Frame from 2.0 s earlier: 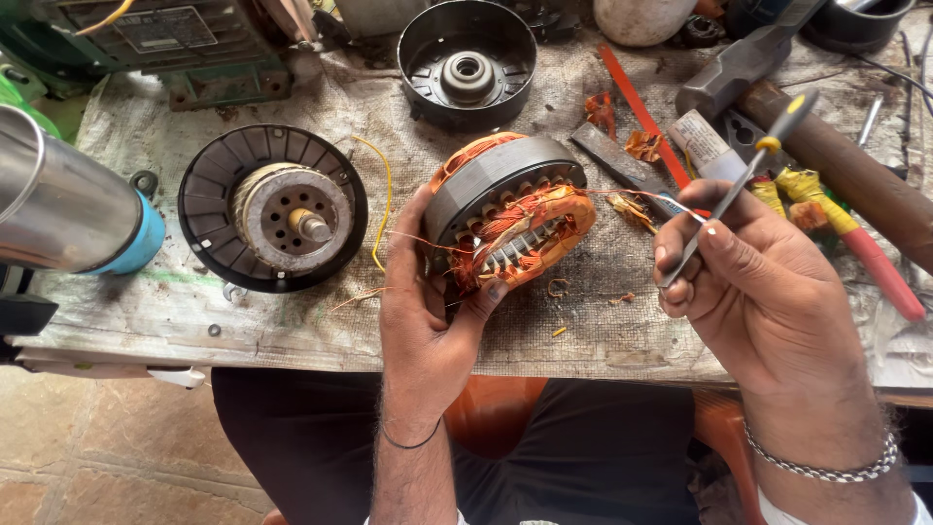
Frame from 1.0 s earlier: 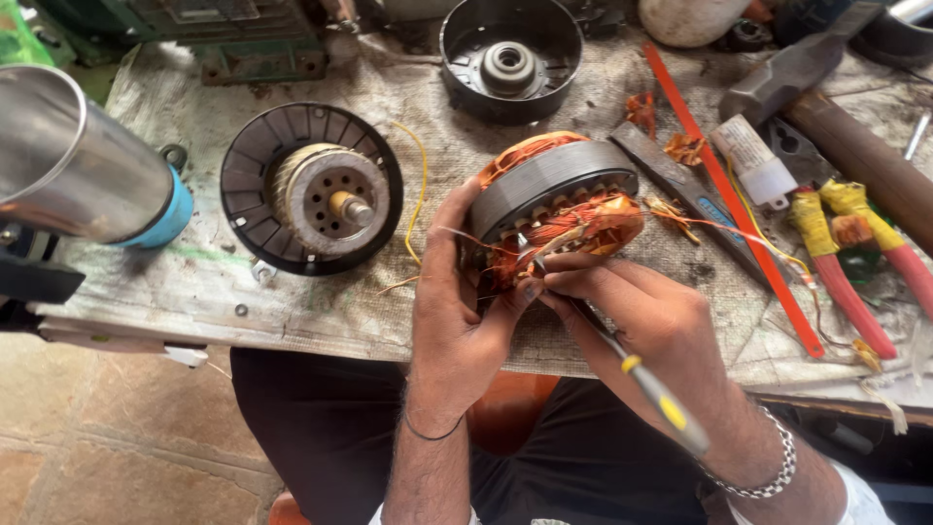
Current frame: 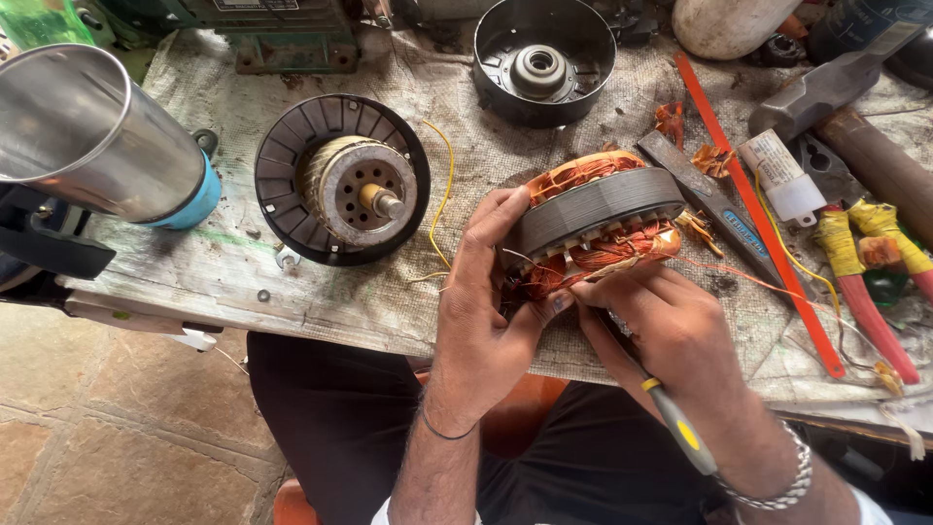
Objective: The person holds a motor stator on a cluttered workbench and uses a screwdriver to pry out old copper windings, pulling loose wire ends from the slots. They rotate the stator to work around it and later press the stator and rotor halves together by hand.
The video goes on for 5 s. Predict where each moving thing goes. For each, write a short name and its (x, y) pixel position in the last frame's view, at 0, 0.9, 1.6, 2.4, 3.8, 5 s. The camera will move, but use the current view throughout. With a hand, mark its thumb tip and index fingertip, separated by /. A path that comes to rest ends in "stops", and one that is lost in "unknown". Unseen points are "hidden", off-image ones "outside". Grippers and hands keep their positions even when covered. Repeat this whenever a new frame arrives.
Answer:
motor stator with copper windings: (598, 223) (588, 213) (587, 210) (586, 207) stops
thin file with grey and yellow handle: (641, 370) (615, 373) (623, 356) (611, 349) (614, 354) (613, 340)
left hand: (562, 298)/(528, 195) (567, 289)/(519, 185) (560, 285)/(511, 183) (563, 284)/(513, 183) (561, 279)/(506, 177) (559, 278)/(505, 177)
right hand: (581, 317)/(580, 294) (576, 327)/(581, 296) (580, 308)/(571, 270) (576, 319)/(566, 269) (581, 317)/(562, 270) (575, 308)/(560, 258)

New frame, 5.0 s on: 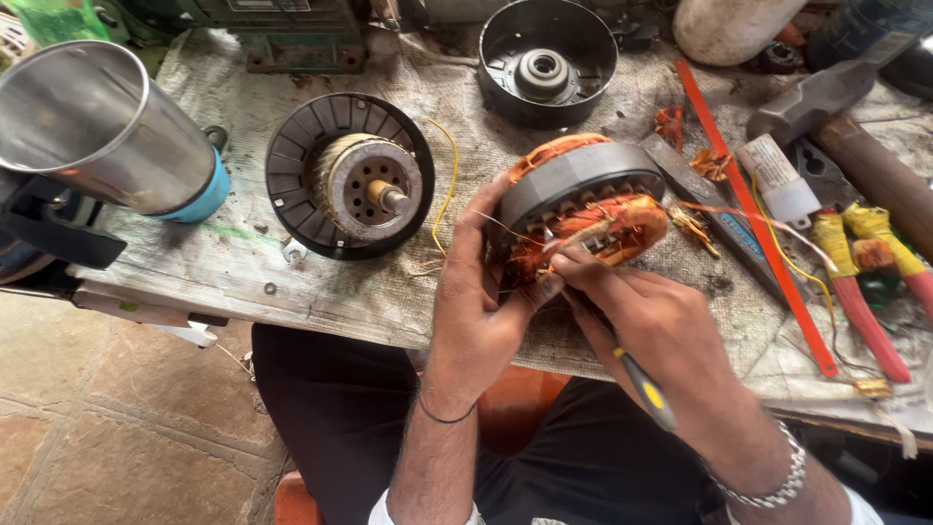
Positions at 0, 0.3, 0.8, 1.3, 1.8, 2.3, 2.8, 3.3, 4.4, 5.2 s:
motor stator with copper windings: (579, 206) (578, 206) (578, 205) (577, 205) (576, 206) (577, 205) (584, 206) (577, 213) (566, 220) (512, 206)
thin file with grey and yellow handle: (611, 340) (606, 341) (612, 343) (616, 344) (609, 345) (610, 338) (611, 355) (651, 368) (849, 330) (764, 236)
left hand: (558, 278)/(506, 177) (559, 279)/(503, 181) (558, 280)/(502, 180) (554, 277)/(504, 178) (555, 277)/(501, 177) (559, 275)/(507, 176) (563, 284)/(511, 179) (561, 286)/(504, 184) (547, 293)/(494, 193) (509, 270)/(454, 167)
right hand: (574, 307)/(559, 258) (576, 306)/(560, 262) (577, 306)/(562, 263) (575, 309)/(562, 261) (572, 309)/(562, 255) (572, 306)/(560, 258) (590, 324)/(576, 271) (604, 316)/(606, 279) (776, 257)/(803, 237) outside

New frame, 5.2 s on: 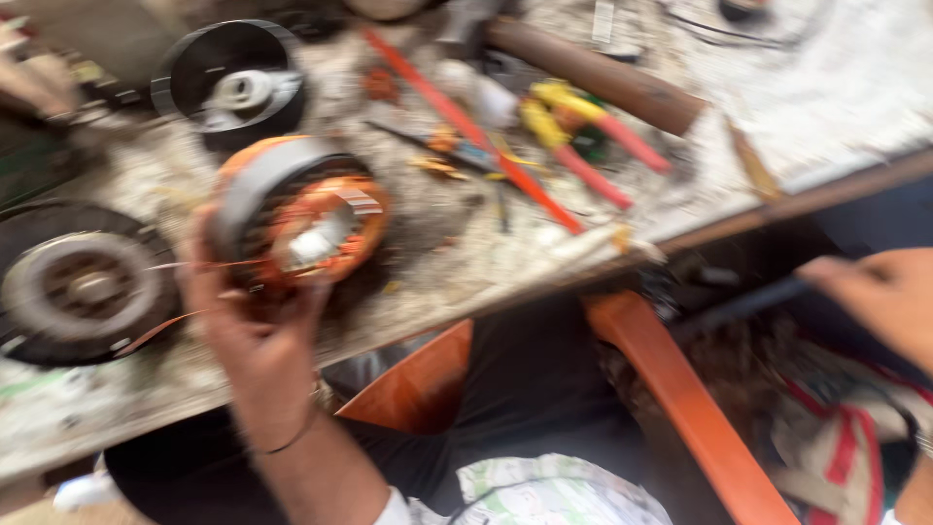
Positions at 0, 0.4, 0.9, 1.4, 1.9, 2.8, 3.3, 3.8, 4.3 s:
motor stator with copper windings: (299, 216) (245, 215) (235, 223) (211, 246) (217, 247) (335, 185) (348, 184) (354, 185) (369, 193)
dark piece of sandpaper: hidden hidden hidden hidden hidden (483, 279) (411, 217) (454, 207) (441, 263)
dark workbench drawer: (722, 299) (722, 288) (712, 259) (712, 259) (712, 259) hidden hidden hidden hidden
dark workbench drawer: hidden hidden (685, 304) (693, 337) (693, 350) hidden hidden hidden hidden
left hand: (335, 272)/(216, 210) (277, 281)/(177, 235) (244, 287)/(195, 263) (191, 315)/(178, 301) (207, 313)/(162, 283) (367, 253)/(245, 179) (390, 258)/(263, 187) (397, 263)/(273, 190) (393, 284)/(295, 207)
right hand: (775, 299)/(827, 320) (679, 332)/(705, 324) (670, 294)/(681, 273) (657, 373)/(665, 331) (685, 319)/(691, 319) (494, 321)/(462, 240) (441, 258)/(416, 218) (468, 225)/(447, 184) (408, 259)/(407, 243)

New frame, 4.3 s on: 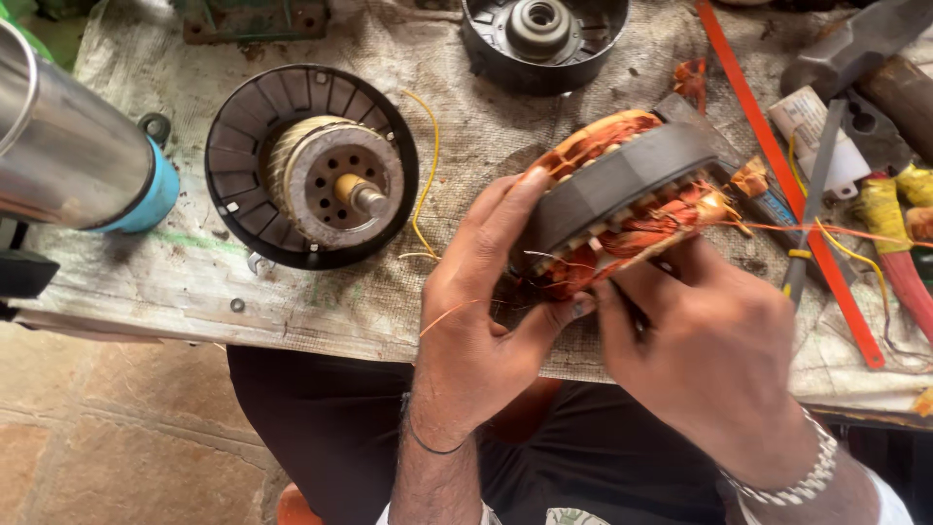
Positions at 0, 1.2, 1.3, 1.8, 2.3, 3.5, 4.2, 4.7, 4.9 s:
motor stator with copper windings: (618, 201) (585, 207) (586, 209) (578, 208) (580, 206) (600, 195) stops
dark piece of sandpaper: (636, 303) (591, 302) (608, 314) (597, 296) (594, 267) (607, 249) (613, 242) (604, 247) (602, 248)
left hand: (574, 302)/(537, 183) (546, 301)/(496, 183) (545, 297)/(499, 182) (543, 295)/(495, 177) (553, 291)/(502, 179) (570, 278)/(526, 161) stops
right hand: (597, 281)/(603, 263) (561, 311)/(574, 297) (553, 309)/(553, 298) (553, 300)/(546, 278) (553, 298)/(566, 287) (569, 280)/(587, 268) (576, 272)/(589, 264) (573, 278)/(592, 278) (567, 286)/(585, 276)

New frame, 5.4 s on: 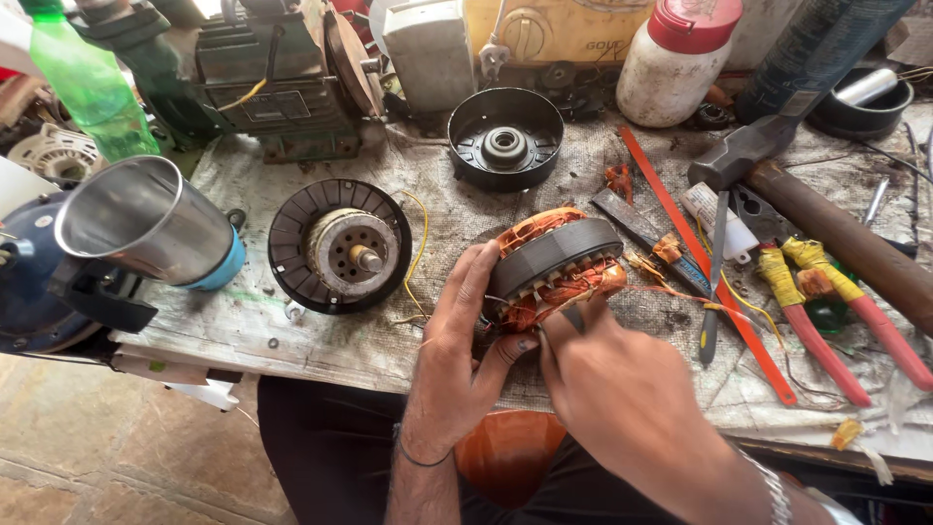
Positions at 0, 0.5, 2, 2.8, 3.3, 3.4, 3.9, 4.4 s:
right hand: (544, 346)/(558, 338) (552, 346)/(567, 332) (555, 337)/(575, 336) (558, 359)/(560, 313) (552, 348)/(568, 333) (548, 342)/(568, 334) (546, 339)/(564, 333) (554, 357)/(551, 322)

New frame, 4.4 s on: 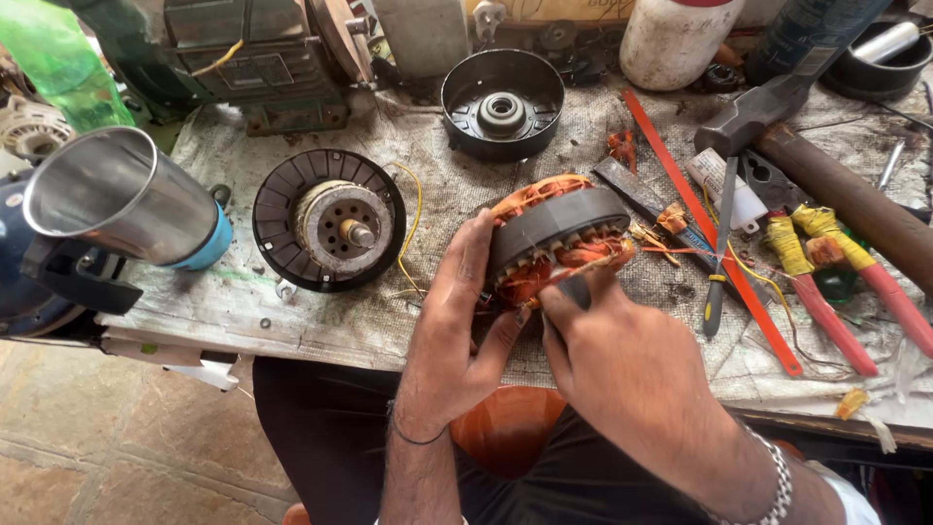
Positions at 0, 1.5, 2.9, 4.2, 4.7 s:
left hand: (517, 317)/(485, 212) (522, 310)/(489, 214) (529, 305)/(501, 210) (524, 306)/(483, 206) (543, 315)/(489, 209)
right hand: (553, 332)/(551, 297) (541, 324)/(542, 298) (547, 309)/(559, 301) (547, 310)/(559, 291) (556, 306)/(576, 319)

